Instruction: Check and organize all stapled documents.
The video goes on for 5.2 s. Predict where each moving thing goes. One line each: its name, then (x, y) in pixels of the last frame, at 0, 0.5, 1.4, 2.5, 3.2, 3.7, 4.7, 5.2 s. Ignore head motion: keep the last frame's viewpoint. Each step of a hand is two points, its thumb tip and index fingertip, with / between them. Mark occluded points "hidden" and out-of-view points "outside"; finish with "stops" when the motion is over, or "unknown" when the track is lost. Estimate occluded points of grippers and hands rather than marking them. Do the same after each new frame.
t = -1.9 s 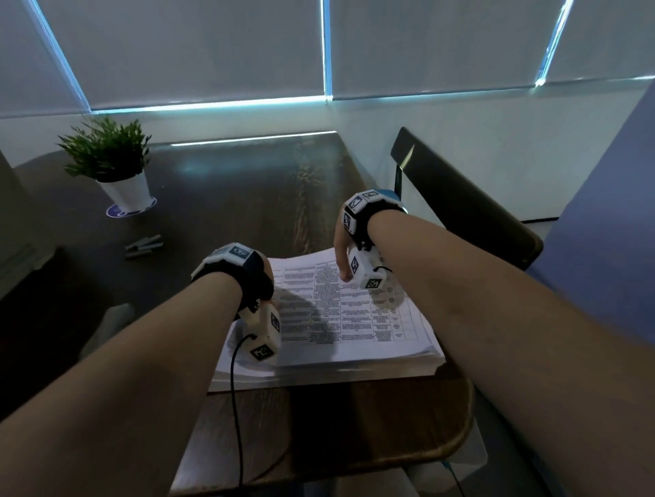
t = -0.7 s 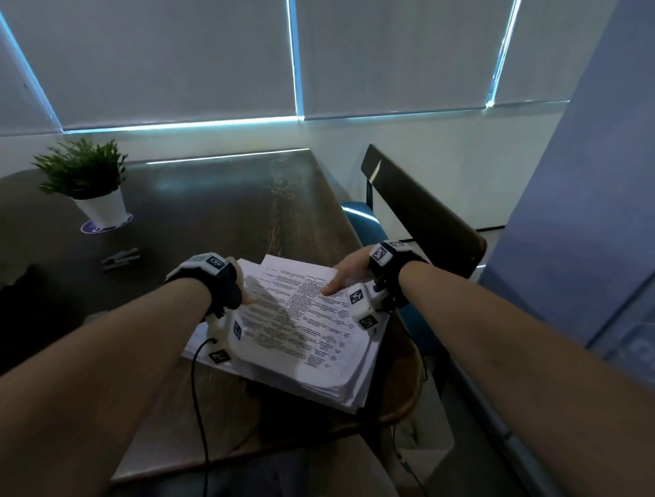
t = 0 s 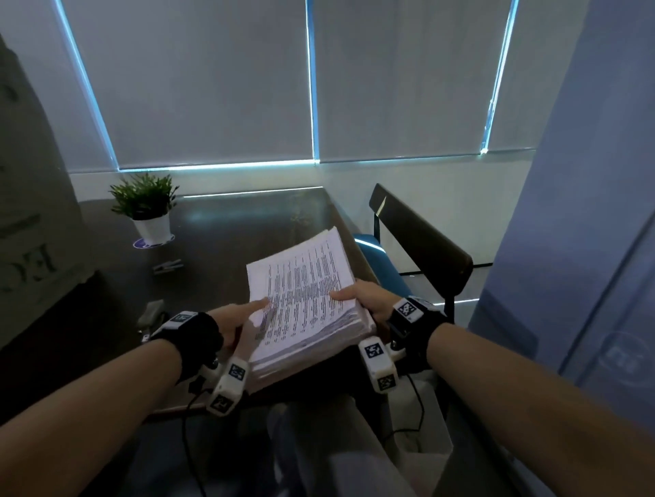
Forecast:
thick stack of printed papers: (302, 302) (282, 179) (287, 189) (287, 267) (274, 204) (280, 263) (297, 281) (281, 304)
left hand: (276, 305)/(262, 324) (264, 197)/(245, 189) (261, 205)/(258, 197) (262, 276)/(257, 284) (247, 237)/(241, 225) (254, 269)/(250, 277) (293, 284)/(280, 249) (267, 296)/(250, 294)
right hand: (332, 302)/(324, 297) (325, 224)/(324, 211) (318, 217)/(324, 209) (310, 282)/(316, 291) (307, 248)/(310, 236) (302, 275)/(309, 282) (340, 259)/(318, 239) (263, 243)/(270, 248)

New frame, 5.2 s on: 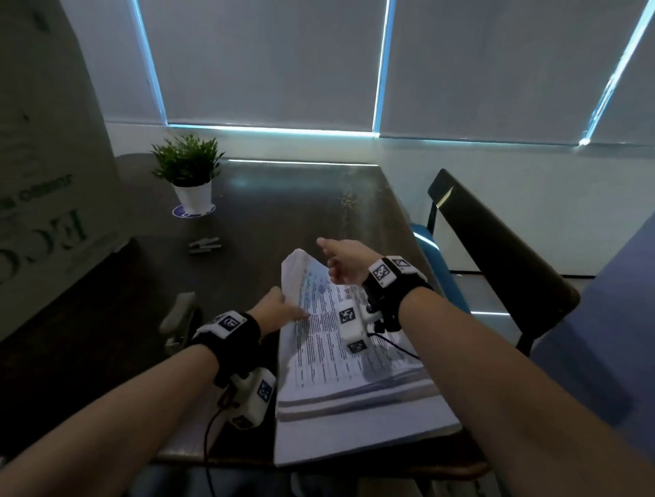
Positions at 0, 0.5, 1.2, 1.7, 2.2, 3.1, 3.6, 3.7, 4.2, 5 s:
thick stack of printed papers: (343, 364) (329, 360) stops
set of printed sheets: hidden (322, 331) (322, 332) (325, 333) (323, 330) (349, 206) (128, 196) (87, 214) (159, 216) (214, 262)
grey stapler: (179, 320) (179, 320) (179, 320) (179, 320) (179, 320) (179, 320) (179, 320) (179, 320) (257, 176) (241, 71)
left hand: (313, 313)/(293, 303) (306, 311)/(287, 297) (306, 313)/(288, 295) (307, 313)/(282, 294) (314, 266)/(310, 262) (296, 201)/(303, 197) (68, 191)/(74, 200) (26, 209)/(39, 225) (124, 200)/(134, 213) (203, 182)/(205, 198)
right hand: (316, 245)/(323, 253) (304, 271)/(313, 258) (308, 273)/(314, 257) (314, 278)/(318, 258) (316, 248)/(319, 239) (383, 210)/(384, 195) (239, 248)/(255, 256) (171, 292)/(192, 298) (244, 192)/(271, 191) (236, 64)/(233, 100)

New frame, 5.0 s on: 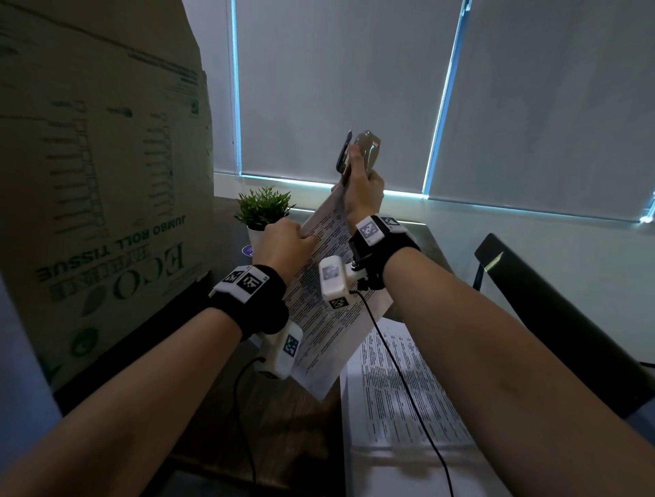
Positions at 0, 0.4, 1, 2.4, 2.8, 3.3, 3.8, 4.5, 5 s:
set of printed sheets: (327, 302) (328, 309) (260, 354) (277, 361) stops
set of printed sheets: hidden hidden hidden (396, 382) (393, 385) (394, 387) (394, 388) (408, 375) (413, 363)
grey stapler: (360, 157) (352, 149) (381, 276) (426, 331) (427, 330) (426, 324) (426, 325) (469, 286) (453, 239)
left hand: (309, 234)/(306, 247) (309, 235)/(304, 249) (236, 314)/(217, 318) (385, 387)/(367, 344) (386, 351)/(396, 317) (381, 359)/(396, 314) (382, 361)/(393, 311) (385, 319)/(384, 335) (390, 309)/(390, 328)
right hand: (350, 148)/(341, 173) (343, 139)/(333, 169) (379, 253)/(377, 268) (424, 314)/(413, 321) (420, 311)/(411, 321) (409, 315)/(403, 322) (407, 320)/(407, 322) (465, 272)/(453, 275) (438, 226)/(433, 232)

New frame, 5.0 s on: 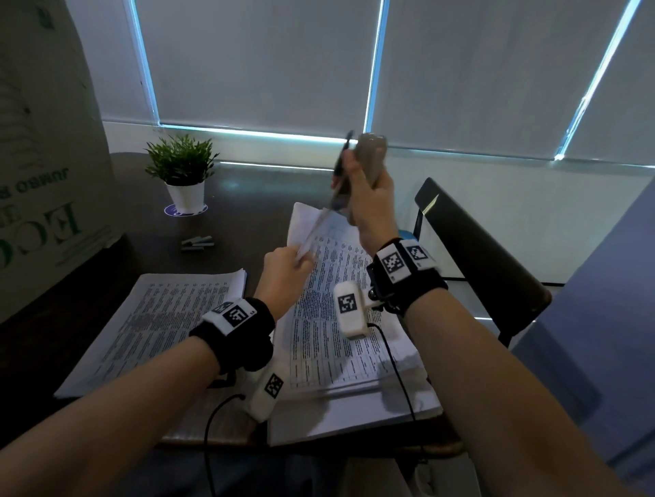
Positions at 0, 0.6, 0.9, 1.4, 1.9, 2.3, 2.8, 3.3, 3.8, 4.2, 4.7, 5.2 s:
set of printed sheets: (330, 302) (334, 297) (317, 305) (336, 247) (372, 224) (379, 236) (344, 253) (162, 312) (145, 322) stops
set of printed sheets: hidden hidden hidden hidden hidden hidden hidden hidden (301, 322) (306, 329) (304, 334) (304, 336)
grey stapler: (361, 169) (384, 256) (380, 251) (388, 222) (427, 66) (403, 54) (355, 58) (328, 258) (340, 273) (326, 268) stops
left hand: (308, 252)/(308, 271) (299, 253)/(298, 260) (287, 253)/(290, 257) (297, 215)/(302, 221) (350, 202)/(347, 215) (350, 203)/(346, 214) (313, 207)/(303, 219) (117, 281)/(104, 289) (276, 296)/(261, 299) (285, 297)/(290, 266) (291, 302)/(294, 264) (290, 302)/(293, 265)
right hand: (348, 156)/(344, 165) (367, 238)/(369, 260) (362, 235)/(364, 255) (375, 208)/(373, 217) (413, 51)/(409, 63) (382, 42)/(384, 58) (334, 45)/(328, 83) (339, 233)/(323, 249) (349, 253)/(333, 264) (316, 256)/(312, 266) (302, 268)/(303, 270) (303, 269)/(303, 272)

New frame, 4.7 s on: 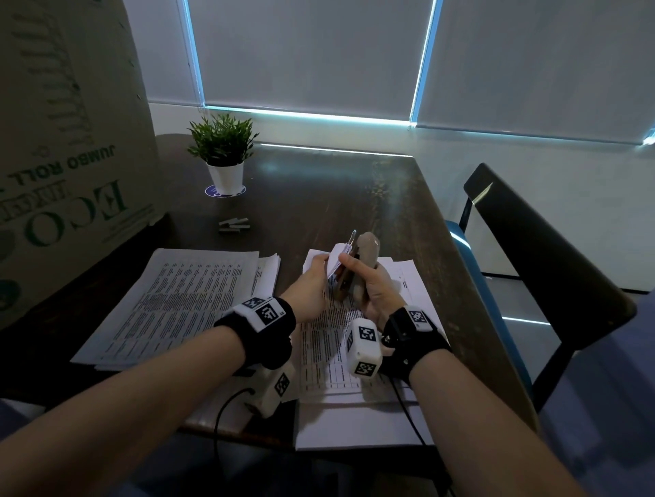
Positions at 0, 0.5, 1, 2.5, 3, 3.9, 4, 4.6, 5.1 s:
set of printed sheets: (338, 330) (337, 332) (337, 332) (385, 300) (372, 301) (373, 302) (374, 302) (351, 226) (379, 225)
grey stapler: (360, 262) (362, 263) (366, 263) (374, 129) (448, 94) (401, 125) (403, 127) (497, 122) (424, 242)
left hand: (325, 294)/(330, 254) (324, 294)/(329, 254) (332, 297)/(336, 253) (357, 239)/(347, 254) (361, 248)/(355, 258) (372, 250)/(369, 254) (371, 252)/(364, 258) (320, 193)/(306, 153) (337, 243)/(342, 242)
right hand: (338, 259)/(340, 261) (340, 259)/(339, 263) (344, 261)/(342, 260) (357, 122)/(353, 146) (435, 65)/(427, 84) (389, 104)/(384, 136) (390, 107)/(385, 140) (486, 84)/(477, 106) (397, 225)/(411, 229)

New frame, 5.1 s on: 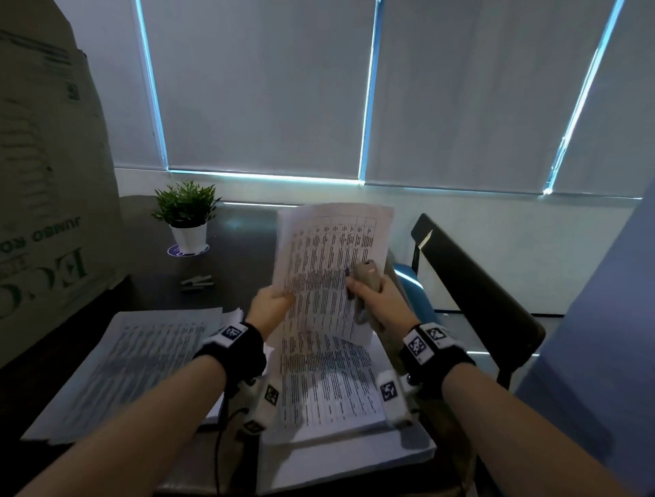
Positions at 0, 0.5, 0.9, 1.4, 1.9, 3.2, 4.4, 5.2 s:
set of printed sheets: (327, 277) (194, 285) (159, 355) (165, 343) stops
printed sheets headed TASK LIST: hidden hidden (264, 366) (264, 366) (305, 377) (315, 386) stops
grey stapler: (363, 289) (242, 295) (225, 334) (306, 299) (338, 323) stops
left hand: (292, 295)/(297, 293) (145, 288)/(142, 289) (109, 358)/(86, 358) (262, 331)/(264, 313) (281, 447)/(326, 376) (315, 402)/(305, 400) (283, 419)/(307, 406) (286, 429)/(313, 408)
right hand: (339, 278)/(355, 278) (217, 281)/(227, 300) (198, 319)/(211, 334) (298, 279)/(293, 292) (335, 304)/(328, 315) stops

